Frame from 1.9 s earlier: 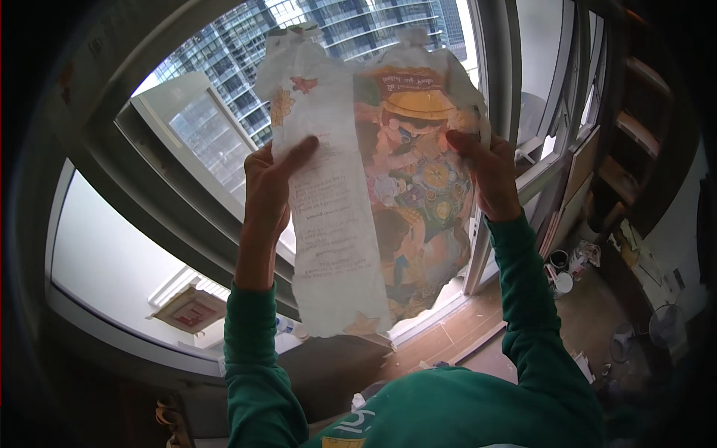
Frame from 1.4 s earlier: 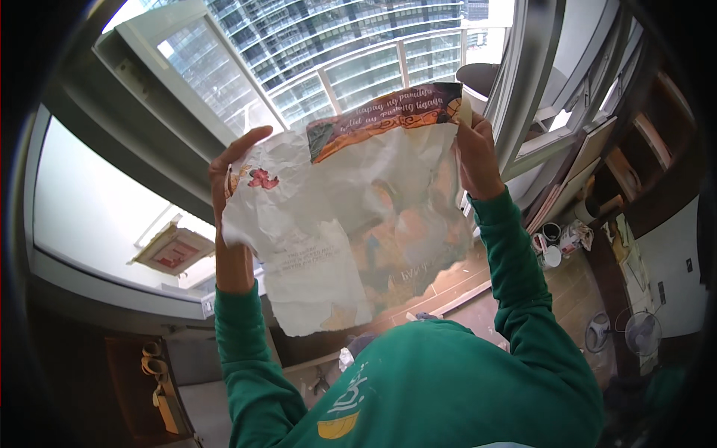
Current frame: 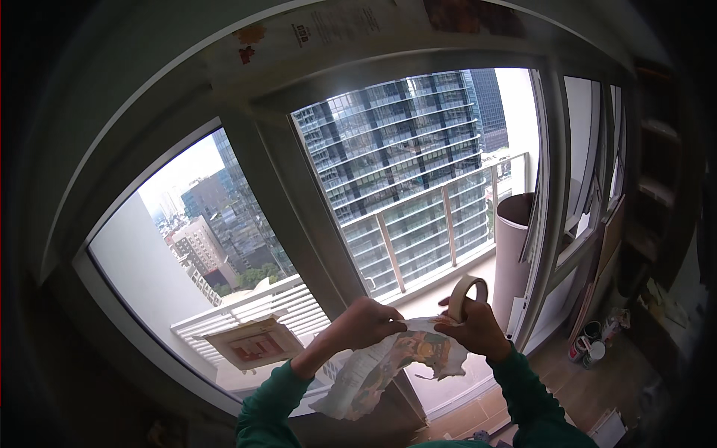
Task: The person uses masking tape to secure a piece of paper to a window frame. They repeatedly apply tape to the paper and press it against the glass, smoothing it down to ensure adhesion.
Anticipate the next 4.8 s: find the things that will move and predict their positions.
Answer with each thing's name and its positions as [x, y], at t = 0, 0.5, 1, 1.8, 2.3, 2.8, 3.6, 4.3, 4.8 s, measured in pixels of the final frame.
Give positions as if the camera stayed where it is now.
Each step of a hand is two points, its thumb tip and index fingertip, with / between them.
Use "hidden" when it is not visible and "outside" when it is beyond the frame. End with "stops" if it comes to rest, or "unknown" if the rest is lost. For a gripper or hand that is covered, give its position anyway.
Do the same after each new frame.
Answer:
printed paper sheet: [387, 358] [428, 369] [408, 348] [399, 318] [400, 334] [416, 339] [436, 352] [450, 390] [501, 417]
masking tape roll: [467, 298] [492, 303] [516, 294] [506, 276] [486, 270] [506, 267] [495, 277] [473, 328] [563, 345]
left hand: [400, 329]/[400, 321] [351, 352]/[353, 345] [337, 316]/[339, 313] [319, 288]/[319, 288] [302, 314]/[310, 308] [300, 304]/[322, 316] [340, 359]/[340, 353] [455, 357]/[459, 351] [459, 405]/[462, 404]
right hand: [438, 330]/[445, 308] [477, 338]/[485, 320] [504, 317]/[502, 306] [485, 286]/[480, 277] [484, 283]/[477, 282] [505, 292]/[499, 288] [488, 307]/[486, 296] [461, 353]/[466, 345] [549, 374]/[557, 370]

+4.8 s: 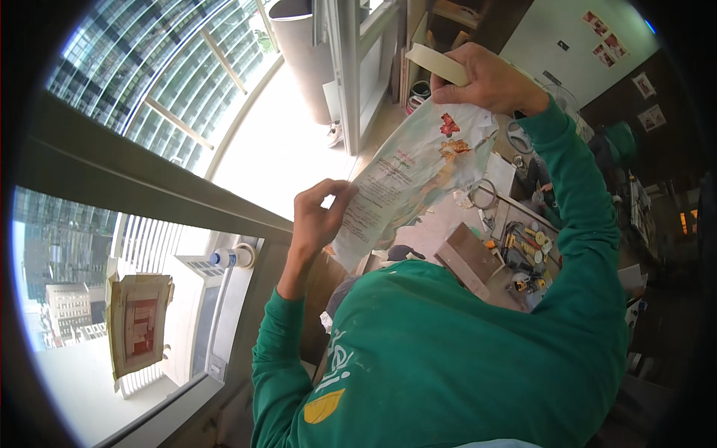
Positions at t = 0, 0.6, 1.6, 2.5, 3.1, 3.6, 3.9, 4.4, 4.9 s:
printed paper sheet: [409, 174] [487, 220] [470, 268] [583, 266] [573, 236] [547, 245] [555, 251] [588, 259] [564, 286]
masking tape roll: [437, 65] [527, 152] [524, 239] [610, 266] [589, 213] [584, 231] [607, 240] [582, 254] [578, 274]
left hand: [348, 190]/[350, 186] [385, 201]/[388, 198] [479, 231]/[478, 232] [487, 195]/[482, 198] [568, 209]/[571, 208] [514, 222]/[516, 219] [481, 223]/[482, 220] [547, 237]/[556, 231] [559, 268]/[564, 267]
right hand: [438, 100]/[445, 95] [519, 175]/[526, 166] [510, 246]/[517, 242] [601, 270]/[601, 272] [581, 218]/[582, 214] [575, 238]/[576, 238] [596, 246]/[597, 246] [573, 260]/[574, 260] [572, 275]/[569, 273]

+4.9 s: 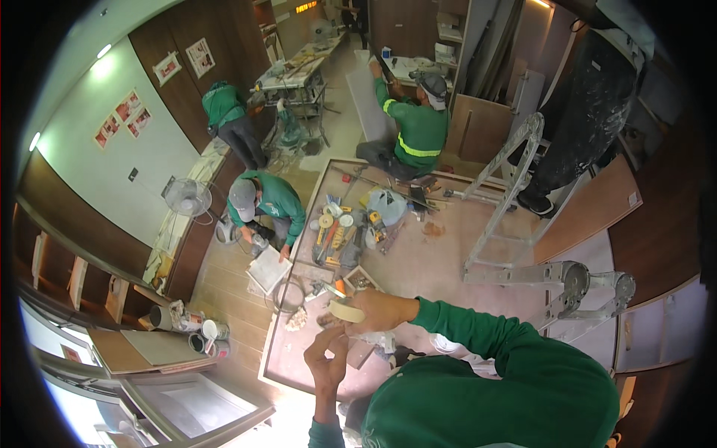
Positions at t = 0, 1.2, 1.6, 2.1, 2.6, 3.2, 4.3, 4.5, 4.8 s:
printed paper sheet: [364, 330] [285, 403] [295, 405] [307, 411] [308, 415] [300, 408] [349, 373] stops
masking tape roll: [346, 309] [403, 342] [407, 353] [413, 355] [410, 354] [391, 307] [310, 346] [310, 347] [314, 324]
left hand: [343, 340]/[341, 331] [257, 400]/[261, 397] [271, 406]/[276, 405] [282, 410]/[286, 407] [281, 415]/[285, 412] [270, 404]/[275, 404] [314, 374]/[314, 371] [315, 372]/[315, 369] [317, 383]/[316, 382]
right hand: [347, 333]/[347, 323] [413, 358]/[403, 350] [423, 372]/[410, 365] [429, 373]/[416, 367] [426, 371]/[413, 365] [399, 332]/[397, 321] [329, 366]/[321, 352] [328, 365]/[321, 352] [329, 342]/[323, 332]

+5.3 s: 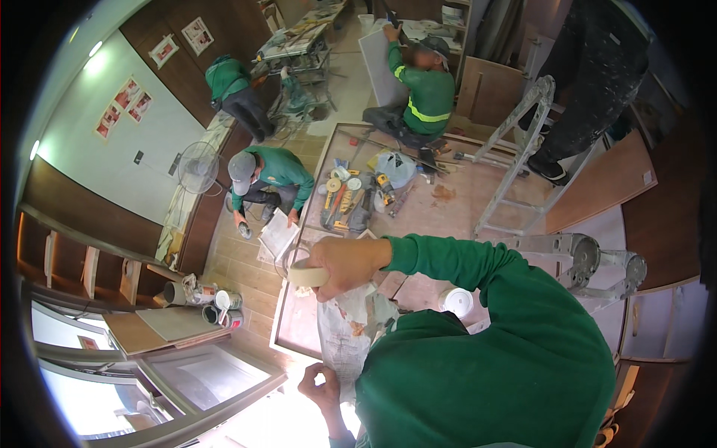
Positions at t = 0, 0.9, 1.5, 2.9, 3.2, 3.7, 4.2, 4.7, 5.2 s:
printed paper sheet: [350, 334] [337, 325] [355, 348] [381, 301] [358, 298] [363, 331] [365, 333] [373, 316] [390, 301]
masking tape roll: [307, 273] [321, 289] [318, 321] [354, 238] [353, 242] [325, 309] [334, 302] [347, 280] [376, 249]
left hand: [325, 369]/[324, 366] [303, 369]/[296, 361] [326, 347]/[321, 343] [350, 353]/[346, 352] [326, 368]/[324, 365] [325, 334]/[320, 320] [334, 333]/[333, 326] [343, 336]/[342, 332] [351, 345]/[349, 343]
right hand: [323, 296]/[322, 285] [331, 308]/[330, 300] [331, 341]/[319, 329] [367, 268]/[369, 257] [363, 270]/[363, 258] [335, 334]/[330, 321] [343, 328]/[342, 316] [362, 305]/[358, 293] [389, 275]/[388, 266]

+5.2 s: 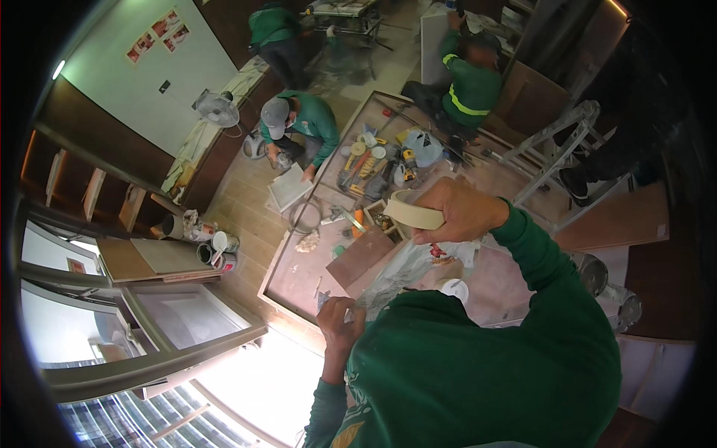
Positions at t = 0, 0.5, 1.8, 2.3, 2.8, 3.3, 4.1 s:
printed paper sheet: [409, 269] [409, 265] [392, 287] [390, 275] [398, 244] [388, 286] [391, 289]
masking tape roll: [413, 211] [425, 199] [365, 253] [385, 213] [429, 155] [363, 247] [393, 233]
left hand: [353, 307]/[353, 305] [345, 319]/[342, 320] [357, 280]/[357, 278] [346, 309]/[345, 307] [335, 338]/[331, 337] [348, 279]/[344, 264] [349, 294]/[348, 291]
right hand: [420, 241]/[421, 232] [432, 229]/[432, 221] [374, 275]/[361, 259] [395, 240]/[396, 228] [432, 187]/[436, 181] [374, 272]/[358, 256] [397, 259]/[398, 244]

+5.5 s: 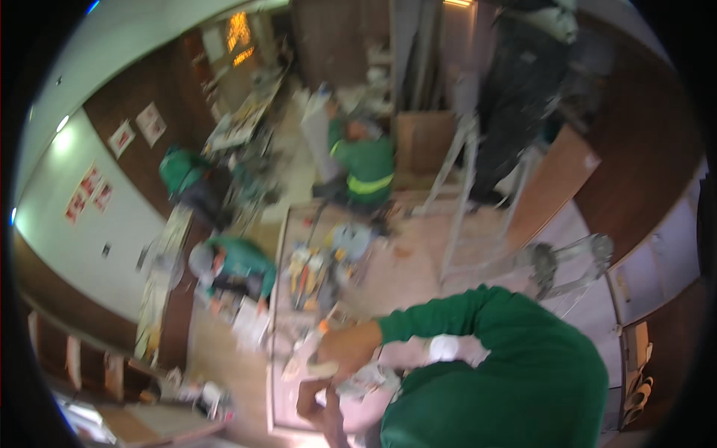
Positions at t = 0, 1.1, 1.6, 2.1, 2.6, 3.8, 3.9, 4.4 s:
printed paper sheet: [367, 383] [373, 377] [305, 319] [314, 354] [261, 394] outside outside outside
masking tape roll: [322, 365] [332, 336] [332, 250] [338, 313] [258, 376] outside outside hidden
left hand: [330, 390]/[328, 385] [340, 428]/[339, 428] [326, 418]/[333, 415] [283, 372]/[287, 366] [285, 386]/[276, 384] outside unknown
right hand: [341, 387]/[333, 367] [353, 355]/[351, 343] [334, 269]/[337, 268] [341, 326]/[340, 325] [281, 404]/[253, 380] outside outside unknown

